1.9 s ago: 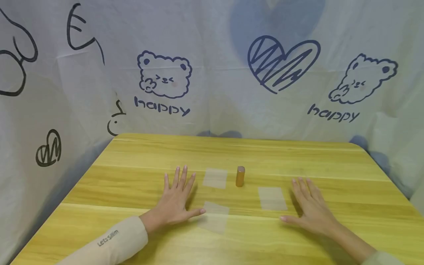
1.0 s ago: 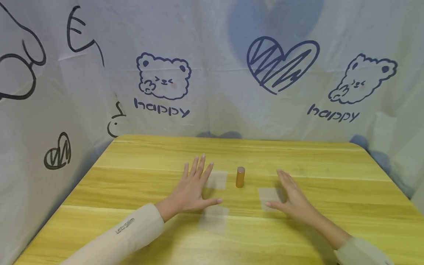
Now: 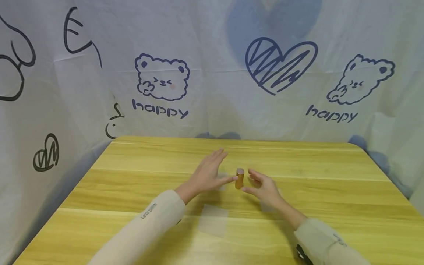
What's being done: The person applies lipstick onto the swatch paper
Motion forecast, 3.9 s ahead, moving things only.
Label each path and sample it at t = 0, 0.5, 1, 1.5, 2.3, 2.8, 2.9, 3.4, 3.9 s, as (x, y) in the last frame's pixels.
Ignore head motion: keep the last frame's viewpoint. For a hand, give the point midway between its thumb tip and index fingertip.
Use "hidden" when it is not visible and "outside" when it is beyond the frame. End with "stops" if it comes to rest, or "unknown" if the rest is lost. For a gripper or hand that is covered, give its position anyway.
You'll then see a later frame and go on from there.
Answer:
red lipstick in gold tube: (239, 184) (239, 183) (239, 183) (240, 183) (241, 181) (241, 189) (241, 191) (247, 197) (248, 200)
gold lipstick cap: (240, 174) (240, 174) (241, 173) (241, 174) (238, 171) (234, 182) (234, 184) (234, 195) (234, 200)
left hand: (230, 163) (237, 167) (240, 171) (240, 171) (238, 168) (232, 177) (231, 180) (230, 195) (232, 199)
right hand: (243, 176) (238, 178) (235, 181) (235, 181) (237, 180) (239, 187) (239, 189) (242, 197) (242, 200)

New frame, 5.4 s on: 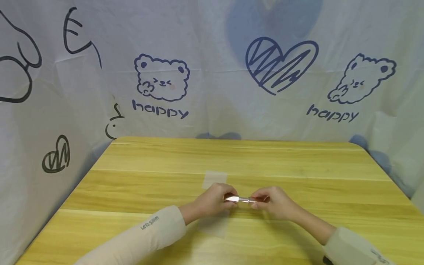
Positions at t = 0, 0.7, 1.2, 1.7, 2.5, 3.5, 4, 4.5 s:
red lipstick in gold tube: (251, 200) (258, 189) (260, 184) (256, 186) (254, 194) (252, 192) (250, 192) (245, 199)
gold lipstick cap: (232, 199) (237, 188) (240, 182) (242, 176) (241, 178) stops
left hand: (235, 199) (238, 187) (241, 182) (241, 176) (241, 178) (238, 171) (237, 167) (240, 183)
right hand: (247, 200) (255, 189) (258, 186) (254, 190) (251, 195) (251, 194) (247, 194) (242, 199)

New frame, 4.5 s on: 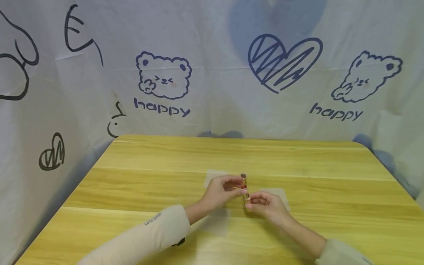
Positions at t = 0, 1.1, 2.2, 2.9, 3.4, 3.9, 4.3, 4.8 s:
red lipstick in gold tube: (247, 198) (241, 204) (242, 203) stops
left hand: (242, 182) (240, 192) stops
right hand: (243, 198) (238, 203) stops

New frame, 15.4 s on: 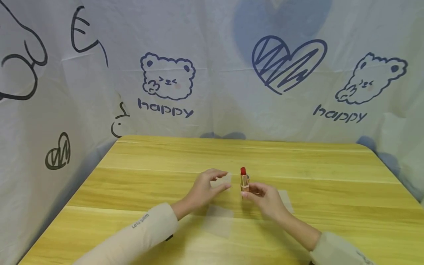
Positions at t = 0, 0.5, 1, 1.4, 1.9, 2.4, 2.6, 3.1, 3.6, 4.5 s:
red lipstick in gold tube: (244, 183) (243, 168) (236, 163) (235, 166) (229, 170) (225, 174) (224, 176) (223, 173) (221, 172) (219, 173)
left hand: (228, 177) (216, 171) (213, 174) stops
right hand: (239, 187) (238, 175) (234, 169) (231, 166) (227, 168) (223, 172) (220, 174) (219, 172) stops

